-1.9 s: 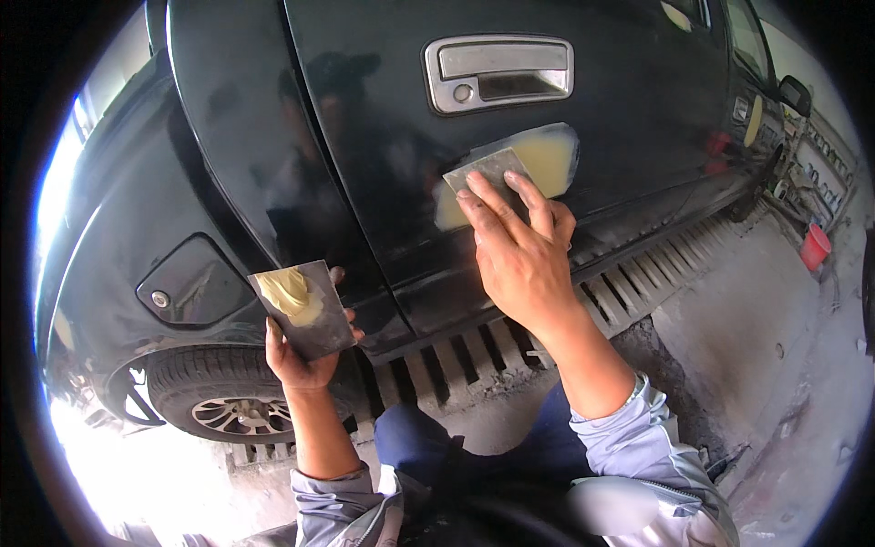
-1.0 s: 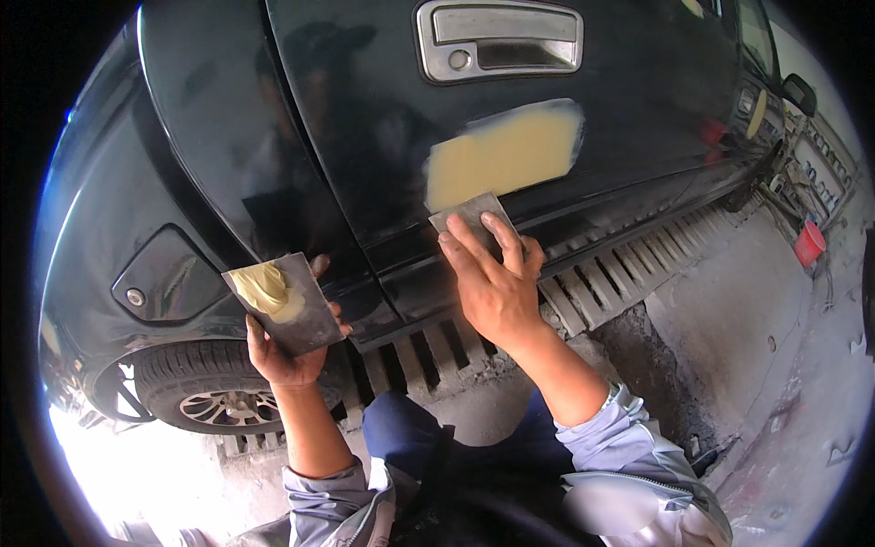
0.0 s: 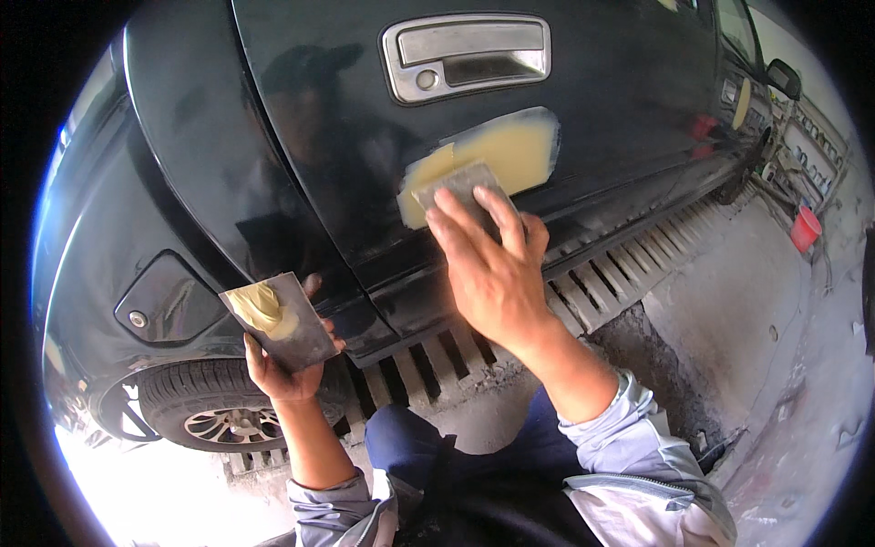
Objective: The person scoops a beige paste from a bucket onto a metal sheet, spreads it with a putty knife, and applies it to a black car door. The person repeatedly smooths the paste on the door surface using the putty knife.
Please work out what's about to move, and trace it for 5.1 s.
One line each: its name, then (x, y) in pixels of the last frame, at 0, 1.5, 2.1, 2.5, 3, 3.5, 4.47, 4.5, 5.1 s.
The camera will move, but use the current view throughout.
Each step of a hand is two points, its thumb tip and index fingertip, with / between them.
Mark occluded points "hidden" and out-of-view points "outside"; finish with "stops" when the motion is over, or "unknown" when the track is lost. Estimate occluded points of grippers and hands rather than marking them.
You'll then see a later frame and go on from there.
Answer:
metal sheet with beige paste: (280, 321) (278, 322) (278, 322) (277, 324) (300, 326) (386, 327) (333, 346) (333, 347) (357, 321)
flat metal putty knife: (465, 201) (464, 191) (481, 187) (476, 187) (473, 239) (440, 332) (449, 245) (449, 249) (476, 305)
left hand: (240, 336)/(277, 280) (240, 334)/(275, 279) (240, 334)/(273, 279) (239, 334)/(273, 280) (257, 341)/(288, 292) (377, 361)/(366, 308) (327, 380)/(313, 331) (326, 381)/(312, 331) (354, 356)/(341, 308)
right hand: (456, 256)/(437, 222) (452, 239)/(435, 206) (469, 233)/(454, 198) (465, 236)/(447, 203) (467, 273)/(452, 251) (469, 383)/(459, 358) (438, 277)/(421, 253) (438, 278)/(421, 255) (479, 353)/(467, 324)

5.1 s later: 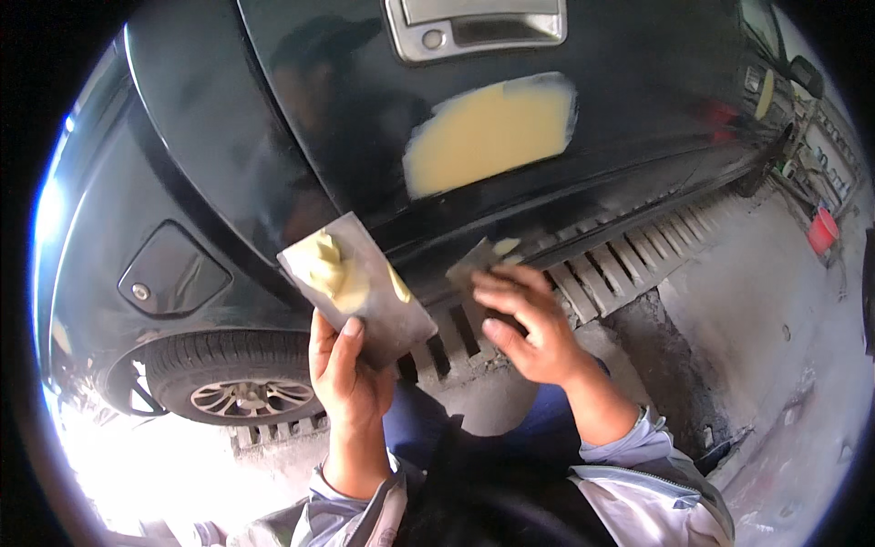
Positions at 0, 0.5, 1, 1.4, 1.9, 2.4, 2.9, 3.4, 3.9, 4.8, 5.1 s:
metal sheet with beige paste: (357, 290) (336, 292) (343, 315) (340, 317) (341, 323) (342, 324) (347, 324) (345, 322) (366, 313) (343, 321) (352, 316)
flat metal putty knife: (483, 276) (480, 242) (452, 160) (452, 209) (486, 177) (450, 193) (514, 124) (474, 181) (442, 265) (452, 198) (442, 248)
left hand: (352, 326)/(341, 277) (347, 330)/(332, 291) (339, 350)/(327, 302) (334, 352)/(326, 305) (336, 361)/(327, 312) (338, 361)/(328, 313) (342, 362)/(333, 312) (341, 360)/(332, 310) (355, 347)/(348, 296) (334, 357)/(325, 305) (342, 351)/(335, 300)
right hand: (484, 326)/(473, 296) (480, 296)/(459, 271) (442, 211)/(417, 177) (444, 249)/(421, 226) (473, 226)/(455, 192) (440, 241)/(418, 209) (500, 182)/(489, 133) (461, 225)/(444, 192) (456, 331)/(445, 296) (438, 244)/(422, 206) (438, 307)/(424, 270)

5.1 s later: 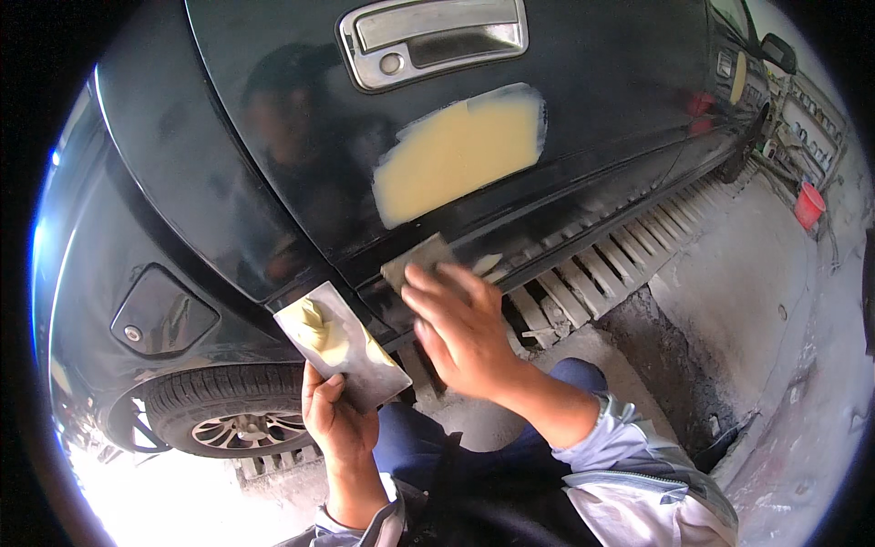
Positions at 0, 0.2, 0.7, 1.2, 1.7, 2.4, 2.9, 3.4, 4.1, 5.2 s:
metal sheet with beige paste: (342, 345) (355, 334) (372, 317) (450, 342) (453, 371) (438, 322) (400, 338) (418, 358) (420, 360) (405, 349)
flat metal putty knife: (425, 272) (424, 356) (511, 353) (488, 353) (499, 345) (476, 317) (529, 138) (490, 124) (484, 121) (482, 210)
left hand: (334, 381)/(324, 330) (346, 370)/(338, 316) (380, 356)/(340, 316) (442, 376)/(430, 327) (431, 370)/(436, 336) (423, 351)/(407, 311) (388, 363)/(366, 330) (404, 378)/(391, 347) (407, 379)/(397, 349) (392, 374)/(377, 335)
right hand: (426, 330)/(409, 295) (454, 401)/(434, 374) (531, 359)/(522, 313) (505, 352)/(495, 302) (531, 374)/(511, 362) (500, 357)/(480, 333) (530, 188)/(520, 140) (494, 183)/(480, 136) (483, 180)/(471, 130) (479, 250)/(467, 219)

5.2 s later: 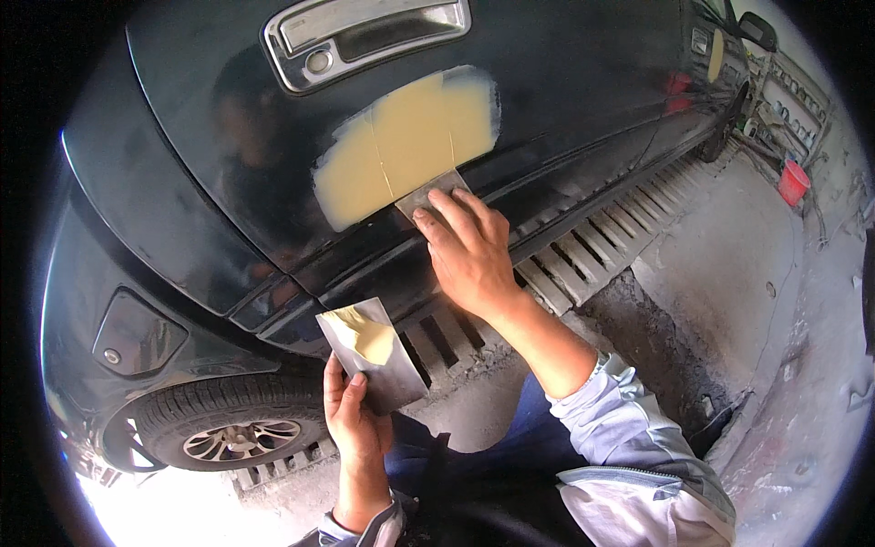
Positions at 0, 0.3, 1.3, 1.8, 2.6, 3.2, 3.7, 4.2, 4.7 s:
metal sheet with beige paste: (370, 354) (362, 328) (337, 348) (339, 351) (341, 354) stops
flat metal putty knife: (437, 205) (409, 296) (403, 140) (410, 209) (399, 163) (419, 156) (410, 176) (428, 123) (390, 219)
left hand: (358, 380)/(343, 341) (353, 358)/(335, 316) (329, 375)/(305, 336) (332, 377)/(309, 339) stops
right hand: (438, 247)/(422, 216) (436, 370)/(416, 329) (398, 201)/(381, 141) (408, 254)/(385, 215) (400, 222)/(375, 171) (421, 224)/(399, 169) (417, 226)/(392, 184) (419, 177)/(413, 115) (392, 268)/(365, 223)

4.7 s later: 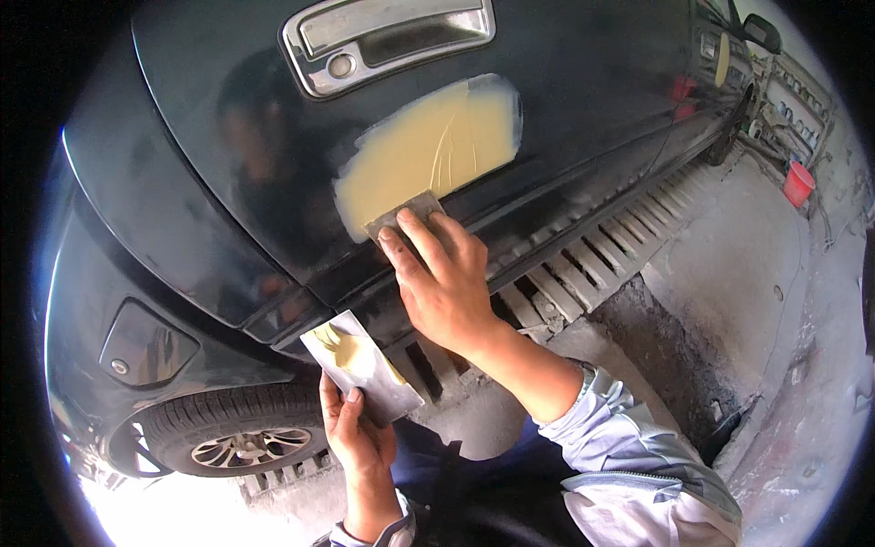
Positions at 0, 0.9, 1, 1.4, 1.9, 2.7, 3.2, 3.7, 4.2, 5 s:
metal sheet with beige paste: (361, 368) (360, 366) (360, 366) (367, 348) (348, 357) (351, 365) (346, 370) (344, 365) (357, 332) (357, 313)
flat metal putty knife: (410, 228) (454, 185) (457, 204) (418, 336) (446, 157) (443, 220) (499, 185) (393, 321) (440, 301) (455, 300)
right hand: (412, 278)/(386, 233) (451, 236)/(438, 185) (453, 253)/(439, 207) (457, 390)/(436, 346) (454, 224)/(429, 174) (448, 261)/(426, 226) (474, 221)/(494, 171) (425, 382)/(407, 327) (455, 360)/(439, 322) (476, 341)/(459, 315)

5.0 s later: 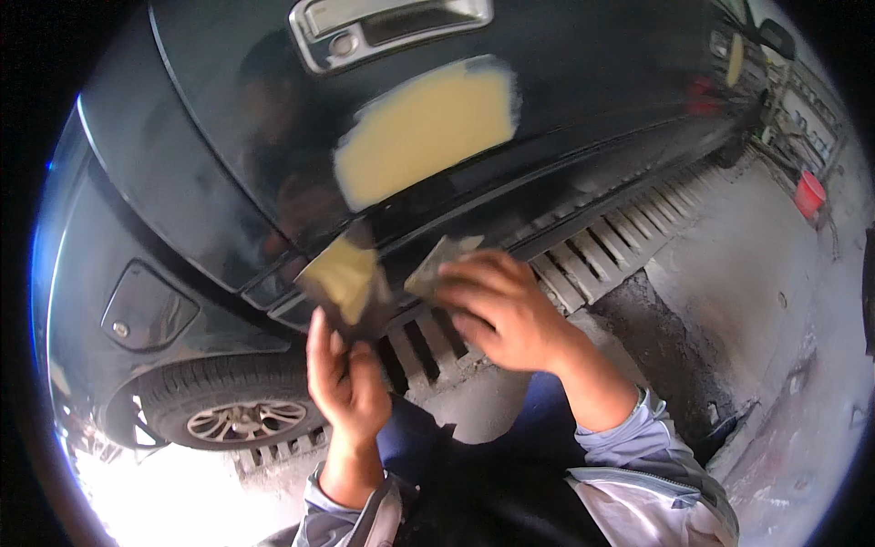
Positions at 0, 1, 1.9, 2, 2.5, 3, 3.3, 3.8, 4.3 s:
metal sheet with beige paste: (347, 283) (384, 331) (384, 336) (384, 336) (386, 330) (386, 323) (388, 325) (396, 321) (395, 324)
flat metal putty knife: (443, 273) (494, 83) (488, 172) (496, 173) (505, 96) (510, 164) (510, 87) (509, 155) (501, 92)
left hand: (352, 348)/(317, 300) (377, 373)/(358, 319) (377, 376)/(357, 325) (376, 376)/(357, 324) (378, 369)/(359, 318) (379, 363)/(359, 310) (381, 363)/(361, 312) (386, 360)/(369, 308) (387, 364)/(369, 311)
right hand: (462, 315)/(446, 288) (487, 128)/(481, 84) (482, 213)/(474, 178) (490, 218)/(484, 182) (496, 141)/(492, 102) (502, 206)/(499, 167) (501, 136)/(498, 93) (499, 198)/(496, 158) (492, 138)/(489, 95)

